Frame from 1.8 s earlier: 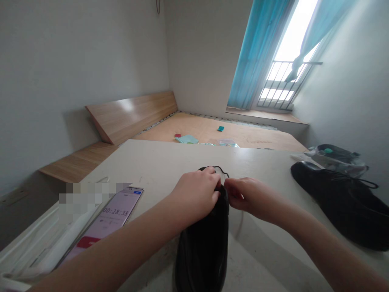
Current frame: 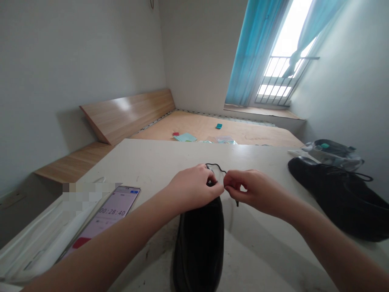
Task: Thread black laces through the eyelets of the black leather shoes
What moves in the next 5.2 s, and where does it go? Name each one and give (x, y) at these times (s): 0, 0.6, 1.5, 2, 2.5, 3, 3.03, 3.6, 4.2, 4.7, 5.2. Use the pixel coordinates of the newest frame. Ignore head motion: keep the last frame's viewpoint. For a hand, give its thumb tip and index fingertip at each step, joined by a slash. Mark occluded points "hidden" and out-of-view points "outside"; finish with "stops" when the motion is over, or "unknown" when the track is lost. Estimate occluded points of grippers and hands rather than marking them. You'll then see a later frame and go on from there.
black leather shoe: (200, 228) (199, 228) (198, 229) (198, 229) (198, 229) (198, 229) (198, 229) (194, 228) (193, 228) stops
black shoelace: (222, 171) (223, 175) (224, 187) (188, 170) (211, 181) (192, 160) (192, 162) (188, 173) (176, 181) (190, 180) (191, 181)
left hand: (222, 186)/(215, 189) (217, 185)/(217, 190) (220, 172)/(221, 177) unknown
right hand: (231, 190)/(229, 193) (228, 187)/(231, 192) (221, 171)/(219, 184) (271, 121)/(273, 160) (207, 136)/(209, 157) (195, 163)/(195, 173) (195, 165)/(193, 173) (189, 174)/(187, 178) (191, 185)/(197, 187) (194, 186)/(197, 188) (196, 184)/(194, 189)

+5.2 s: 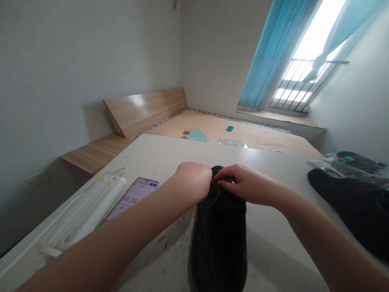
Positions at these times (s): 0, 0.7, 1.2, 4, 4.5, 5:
black leather shoe: (219, 227) (223, 227) (223, 227) (220, 238) (220, 227) (220, 227)
black shoelace: (213, 181) (251, 181) (234, 177) (297, 148) (263, 137) (228, 179)
left hand: (210, 183)/(204, 186) (232, 153)/(235, 167) (245, 136)/(243, 137) (272, 194)/(263, 161) (252, 147)/(249, 169) (203, 117)/(197, 124)
right hand: (219, 184)/(215, 189) (239, 145)/(237, 154) (248, 136)/(248, 150) unknown

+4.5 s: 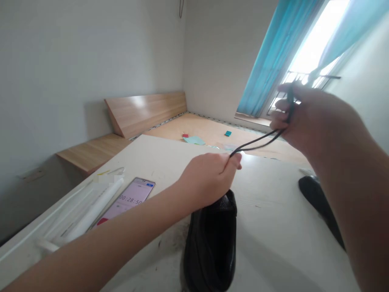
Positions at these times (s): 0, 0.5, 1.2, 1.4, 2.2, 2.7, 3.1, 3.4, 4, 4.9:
black shoelace: (252, 145) (221, 182) (217, 181) (216, 182) (218, 184) (215, 185) (216, 184) (216, 184) (223, 188) (210, 185)
left hand: (241, 153)/(239, 173) (200, 124)/(194, 130) (199, 140)/(193, 139) (214, 143)/(197, 154) (198, 188)/(190, 197) (197, 189)/(191, 196) (198, 189)/(193, 197) (196, 191)/(191, 199) (204, 189)/(194, 196) (206, 187)/(199, 194)
right hand: (283, 88)/(281, 94) (262, 159)/(260, 161) (241, 201)/(245, 209) (239, 198)/(244, 208) (237, 197)/(230, 196) (234, 198)/(224, 190) (235, 199)/(226, 196) (233, 196)/(229, 199) (227, 165)/(227, 172) (217, 195)/(212, 196)

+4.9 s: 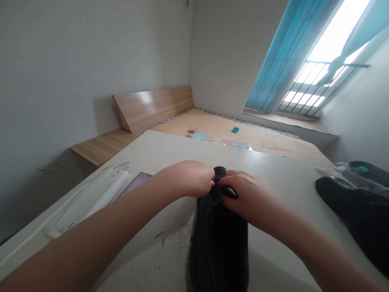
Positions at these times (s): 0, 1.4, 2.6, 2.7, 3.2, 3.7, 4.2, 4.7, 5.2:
black shoelace: (218, 183) (219, 185) hidden (246, 194) (284, 179) (256, 131) (237, 176) (228, 185) (228, 183)
left hand: (213, 185)/(205, 193) (216, 198)/(205, 197) unknown

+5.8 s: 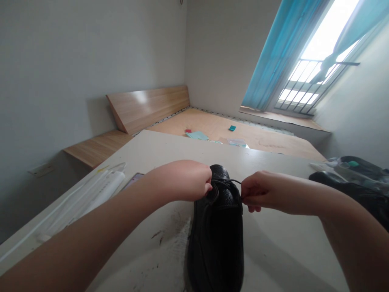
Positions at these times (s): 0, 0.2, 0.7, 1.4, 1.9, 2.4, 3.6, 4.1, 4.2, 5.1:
black leather shoe: (216, 226) (216, 227) (219, 231) (218, 236) (220, 234) (218, 233) (222, 232) (229, 235) stops
black shoelace: (226, 181) (226, 180) (227, 185) (229, 189) (231, 189) (226, 187) (233, 187) (248, 188) (253, 183) (240, 192)
left hand: (209, 189)/(200, 198) (212, 189)/(199, 201) (221, 201)/(208, 213) (210, 203)/(212, 204) (209, 199)/(212, 203) (203, 199)/(209, 207) (264, 142)/(259, 148) (268, 168)/(259, 171) (271, 166)/(262, 169) (270, 151)/(253, 162)
right hand: (246, 202)/(249, 211) (247, 201)/(251, 210) (241, 193)/(237, 196) (246, 203)/(238, 208) (233, 205)/(241, 216) (241, 200)/(242, 210) (247, 210)/(240, 212) (240, 173)/(252, 193) (248, 164)/(260, 188) (255, 146)/(254, 189)

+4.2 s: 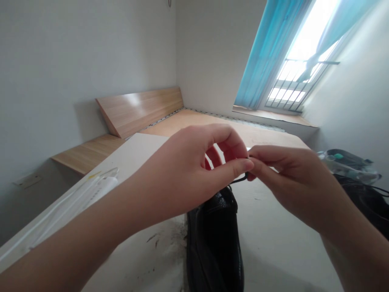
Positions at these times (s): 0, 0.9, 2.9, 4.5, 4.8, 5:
black shoelace: (238, 180) (225, 189) (249, 201) (228, 165) (221, 168) (226, 185)
left hand: (251, 164)/(244, 166) (249, 149)/(236, 161) unknown
right hand: (233, 162)/(246, 184) (236, 146)/(238, 185) (289, 123)/(312, 141) (212, 186)/(222, 193) unknown

